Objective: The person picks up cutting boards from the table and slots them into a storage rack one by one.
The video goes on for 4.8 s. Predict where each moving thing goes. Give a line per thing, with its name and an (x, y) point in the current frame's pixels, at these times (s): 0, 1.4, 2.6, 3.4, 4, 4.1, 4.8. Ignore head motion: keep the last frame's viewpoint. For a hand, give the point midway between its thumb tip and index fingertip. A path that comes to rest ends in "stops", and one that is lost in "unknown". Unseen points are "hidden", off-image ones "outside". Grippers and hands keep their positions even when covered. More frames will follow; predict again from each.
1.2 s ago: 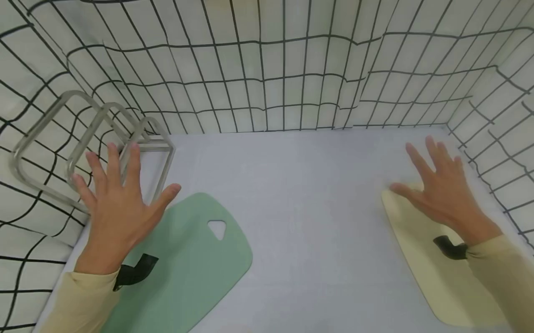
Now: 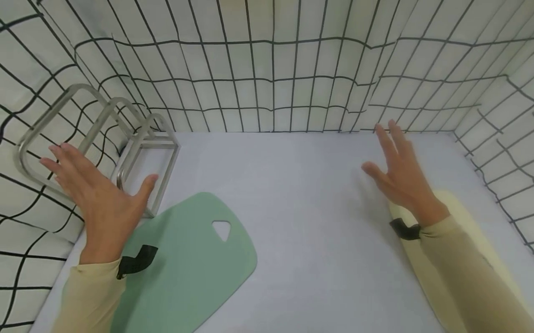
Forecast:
metal wire storage rack: (107, 146) (107, 146) (127, 140) (136, 139) (138, 139) (139, 139) (146, 140)
left hand: (106, 162) (89, 178) (95, 172) (90, 169) (86, 165) stops

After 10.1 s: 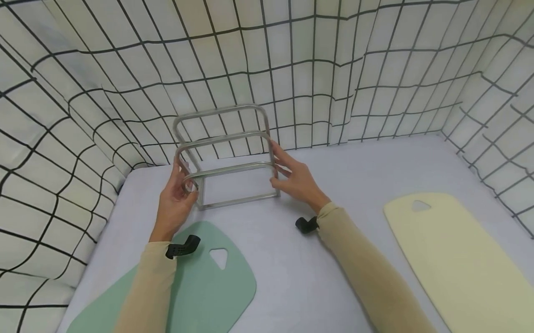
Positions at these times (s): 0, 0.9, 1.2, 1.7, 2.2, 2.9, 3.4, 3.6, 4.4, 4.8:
metal wire storage rack: (227, 156) (243, 155) (248, 155) (255, 154) (261, 154) (269, 151) (273, 150) stops
left hand: (179, 175) (194, 174) (200, 173) (207, 172) (212, 170) (221, 168) (226, 165) (226, 166) stops
right hand: (262, 161) (277, 162) (282, 162) (289, 161) (294, 161) (302, 160) (306, 158) (307, 157) stops

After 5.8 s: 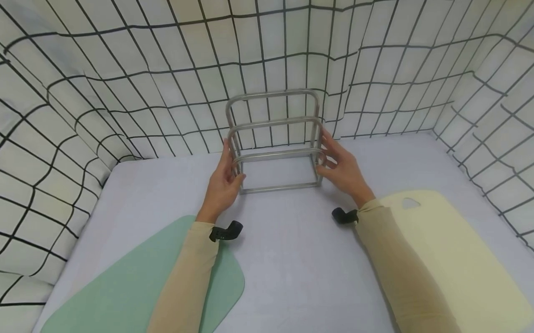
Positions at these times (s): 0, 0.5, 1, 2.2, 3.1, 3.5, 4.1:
right hand: (309, 150) (310, 149) (310, 148) (310, 147) (313, 143) (315, 141) (318, 138)

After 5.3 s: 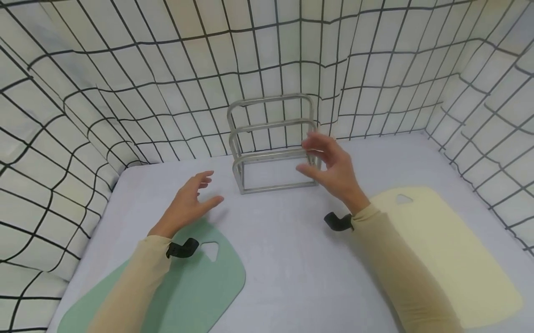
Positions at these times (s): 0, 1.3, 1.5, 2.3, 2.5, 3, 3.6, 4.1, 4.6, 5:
left hand: (209, 185) (194, 211) (192, 213) (182, 221) (180, 223) (174, 230) stops
right hand: (293, 153) (246, 203) (242, 209) (227, 222) (225, 227) (219, 248) (222, 262) (229, 266) (232, 266) (233, 249)

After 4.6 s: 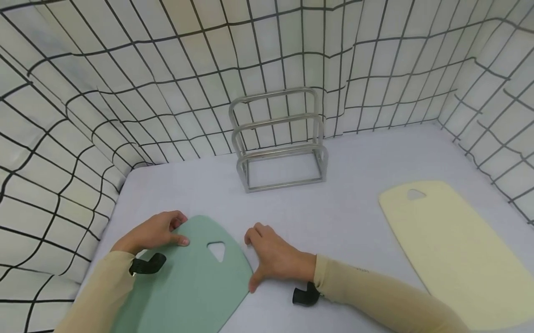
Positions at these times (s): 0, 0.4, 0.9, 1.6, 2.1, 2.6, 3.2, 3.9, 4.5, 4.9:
green cutting board: (174, 286) (173, 286) (173, 285) (173, 284) (173, 281) (173, 280) (173, 279) (176, 275) stops
left hand: (180, 234) (180, 234) (177, 233) (177, 232) (176, 228) (177, 226) (178, 225) (179, 223) (166, 230) (166, 229)
right hand: (238, 266) (239, 249) (238, 233) (234, 236) (231, 246) (231, 261) (233, 257) (235, 250) stops

